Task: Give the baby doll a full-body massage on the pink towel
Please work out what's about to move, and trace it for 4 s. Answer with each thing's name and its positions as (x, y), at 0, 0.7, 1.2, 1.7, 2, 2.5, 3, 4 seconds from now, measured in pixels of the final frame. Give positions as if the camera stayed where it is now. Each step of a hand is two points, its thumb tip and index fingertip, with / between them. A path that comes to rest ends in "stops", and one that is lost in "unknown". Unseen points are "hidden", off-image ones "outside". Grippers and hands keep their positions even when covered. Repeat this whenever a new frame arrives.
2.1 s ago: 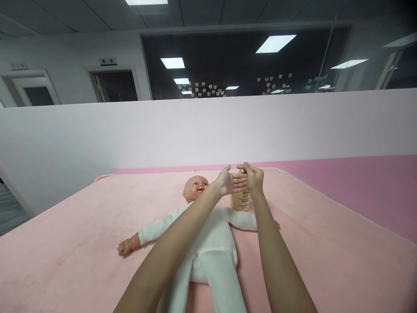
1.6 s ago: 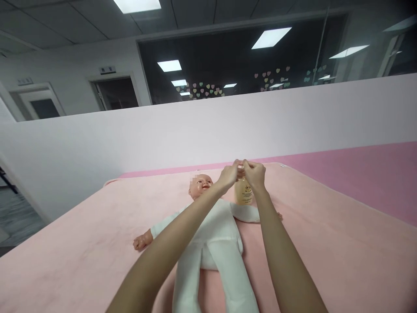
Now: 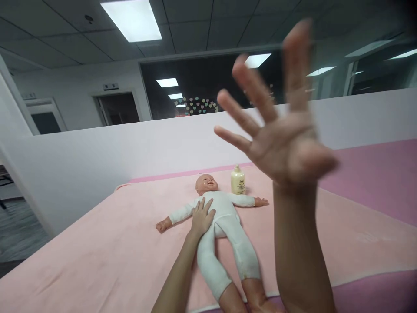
left hand: (213, 210)/(211, 200) (204, 203)/(200, 197) (210, 205)/(216, 200) (212, 202)/(208, 195) (203, 203)/(202, 197) (202, 208)/(205, 194) (217, 205)/(221, 198) (212, 213)/(223, 207)

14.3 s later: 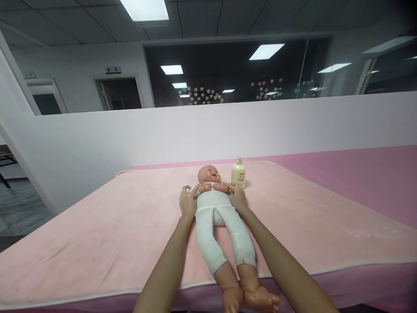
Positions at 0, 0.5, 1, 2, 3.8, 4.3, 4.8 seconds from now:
left hand: (191, 196)/(197, 185) (189, 193)/(183, 183) (192, 196)/(196, 185) (188, 192)/(180, 182) (187, 191)/(182, 185) (192, 197)/(198, 185) unknown
right hand: (232, 193)/(224, 183) (235, 187)/(243, 180) (237, 193)/(230, 182) (241, 187)/(247, 180) (236, 187)/(238, 179) (233, 195)/(226, 184) (246, 187)/(250, 182)

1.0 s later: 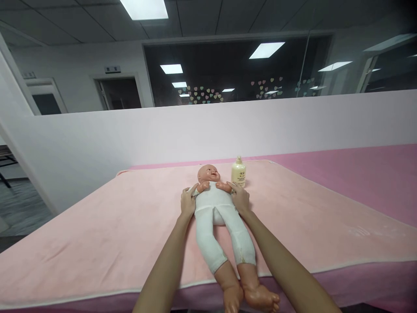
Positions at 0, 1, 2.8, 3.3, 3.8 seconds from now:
left hand: (192, 196)/(196, 184) (188, 192)/(180, 181) (187, 191)/(182, 184) (193, 196)/(198, 184) unknown
right hand: (237, 192)/(230, 181) (241, 186)/(247, 179) (236, 187)/(238, 179) (234, 194)/(227, 183) (246, 186)/(250, 182)

